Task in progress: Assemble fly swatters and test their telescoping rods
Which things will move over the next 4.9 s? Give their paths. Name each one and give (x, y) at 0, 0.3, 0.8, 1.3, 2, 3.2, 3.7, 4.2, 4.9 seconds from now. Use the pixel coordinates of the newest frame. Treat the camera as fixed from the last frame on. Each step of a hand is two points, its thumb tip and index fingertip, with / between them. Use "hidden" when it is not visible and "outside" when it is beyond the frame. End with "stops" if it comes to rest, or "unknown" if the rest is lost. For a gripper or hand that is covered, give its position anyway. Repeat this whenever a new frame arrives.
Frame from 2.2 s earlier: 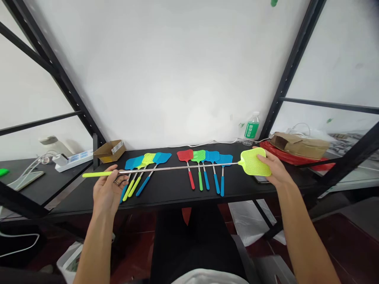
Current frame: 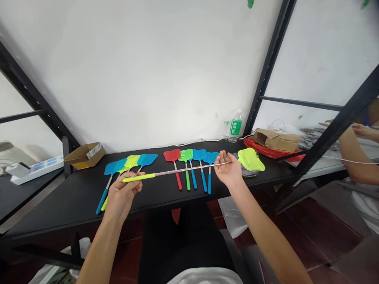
yellow-green telescoping fly swatter: (194, 168) (190, 169) (195, 169) (215, 171) (197, 172) (178, 158) (162, 170) stops
blue telescoping fly swatter: (140, 169) (140, 169) (140, 169) (140, 169) (140, 169) (140, 169) (140, 169) (140, 169) (130, 163)
left hand: (140, 181)/(135, 178) (133, 175)/(133, 174) (129, 181)/(130, 180) (152, 190)/(155, 186) (144, 187)/(147, 187) (169, 182)/(176, 183) (165, 183)/(162, 180) (130, 187)/(123, 185) (127, 180)/(123, 181)
right hand: (226, 155)/(225, 152) (221, 158)/(220, 155) (226, 155)/(225, 153) (254, 152)/(247, 146) (241, 150)/(227, 148) (192, 168)/(187, 168) (190, 171)/(185, 175) stops

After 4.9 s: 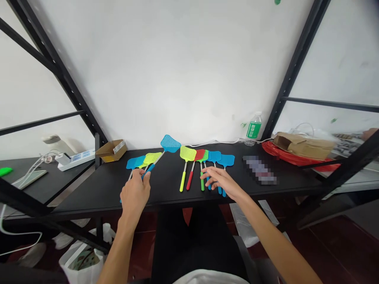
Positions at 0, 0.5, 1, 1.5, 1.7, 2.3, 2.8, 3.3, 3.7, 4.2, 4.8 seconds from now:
blue telescoping fly swatter: (159, 158) (203, 166) (217, 174) (198, 188) (197, 184) (188, 172) (191, 170) (201, 171) (203, 175) (199, 169) (190, 168)
left hand: (148, 174)/(144, 175) (174, 178)/(172, 182) (189, 186)/(187, 178) (188, 184)/(185, 205) (180, 180)/(177, 201) (152, 176)/(153, 189) (147, 173)/(147, 186) (160, 172)/(161, 182) (171, 175)/(169, 187) (166, 173)/(166, 178) (159, 171)/(161, 173)
right hand: (207, 169)/(201, 172) (209, 167)/(202, 170) (218, 162)/(221, 177) (204, 173)/(210, 190) (210, 168)/(216, 185) (230, 154)/(236, 169) (235, 153)/(242, 165) (227, 156)/(229, 171) (213, 167)/(219, 183) (218, 161)/(217, 172) (226, 156)/(222, 159)

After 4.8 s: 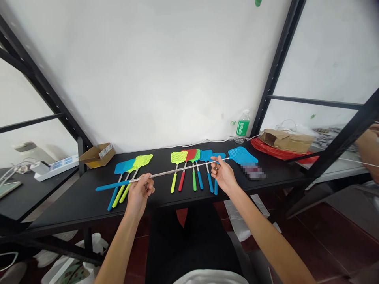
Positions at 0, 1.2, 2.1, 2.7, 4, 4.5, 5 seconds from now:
blue telescoping fly swatter: (181, 170) (184, 169) (186, 169) (184, 168) (185, 167) (193, 166) (202, 166)
left hand: (148, 175)/(151, 177) (127, 175)/(137, 178) (134, 175)/(142, 174) (128, 173)/(132, 176) (121, 172)/(109, 171) (132, 174)/(119, 174) (160, 179)/(144, 171)
right hand: (216, 155)/(212, 159) (228, 154)/(221, 160) (226, 154)/(221, 159) (232, 153)/(224, 158) (239, 154)/(225, 158) (245, 154)/(230, 158) (237, 157)/(221, 162)

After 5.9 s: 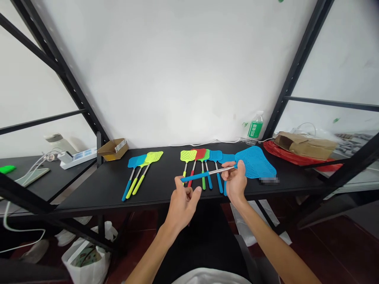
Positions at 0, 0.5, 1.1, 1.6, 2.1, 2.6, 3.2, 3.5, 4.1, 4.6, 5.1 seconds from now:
blue telescoping fly swatter: (227, 169) (199, 165) (172, 168) stops
yellow-green telescoping fly swatter: (146, 170) (146, 170) (146, 170) (146, 169) (169, 157) (210, 173) (208, 176) (207, 175) (209, 171) (207, 171) (212, 174)
left hand: (199, 187)/(190, 184) (185, 183)/(178, 201) (160, 179)/(157, 175) (146, 183)/(145, 178) (159, 176)/(161, 166) (186, 189)/(193, 179) (189, 187)/(190, 196) (188, 187)/(188, 187) (177, 184)/(177, 184) (173, 183)/(175, 181) (176, 185)/(178, 183)
right hand: (241, 160)/(223, 167) (211, 166)/(206, 176) (208, 170)/(203, 179) (209, 169)/(203, 177) (209, 167)/(203, 172) (213, 165)/(206, 172) (209, 169)/(210, 180) (209, 167)/(211, 179) (213, 163)/(214, 174) (220, 161)/(218, 170) (219, 162)/(214, 178)

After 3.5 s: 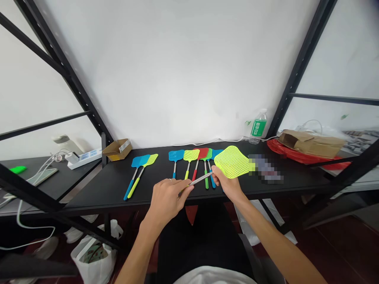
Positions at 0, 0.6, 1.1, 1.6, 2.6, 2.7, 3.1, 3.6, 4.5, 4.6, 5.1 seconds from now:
yellow-green telescoping fly swatter: (210, 174) (209, 171) (208, 171) (212, 174) (213, 172) (211, 177) (216, 182) (210, 179) (199, 176) (198, 176) (195, 173)
left hand: (191, 187)/(191, 187) (180, 183)/(180, 184) (177, 182)/(178, 181) (179, 184)/(181, 182) (198, 185)/(201, 190) (189, 179)/(196, 191) (189, 180)/(184, 201) (183, 179)/(179, 198) (161, 177)/(155, 195) (157, 177)/(151, 195) (141, 176)/(134, 194)
right hand: (212, 166)/(214, 179) (215, 162)/(217, 173) (223, 160)/(221, 170) (222, 162)/(217, 178) (226, 161)/(226, 182) (223, 164)/(225, 187) (217, 168)/(224, 194) (219, 165)/(226, 188) (227, 159)/(235, 181) (229, 159)/(237, 180) (242, 154)/(252, 172)

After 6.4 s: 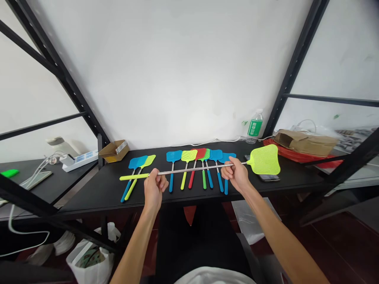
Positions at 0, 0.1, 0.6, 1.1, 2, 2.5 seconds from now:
left hand: (155, 169)/(154, 182) (157, 169)/(158, 182) (155, 167)/(154, 181) (145, 168)/(145, 180) (155, 170)/(159, 176) (155, 171)/(160, 170)
right hand: (230, 155)/(235, 172) (229, 156)/(235, 173) (233, 152)/(236, 171) (240, 152)/(246, 168) (227, 155)/(226, 165) (227, 155)/(225, 163)

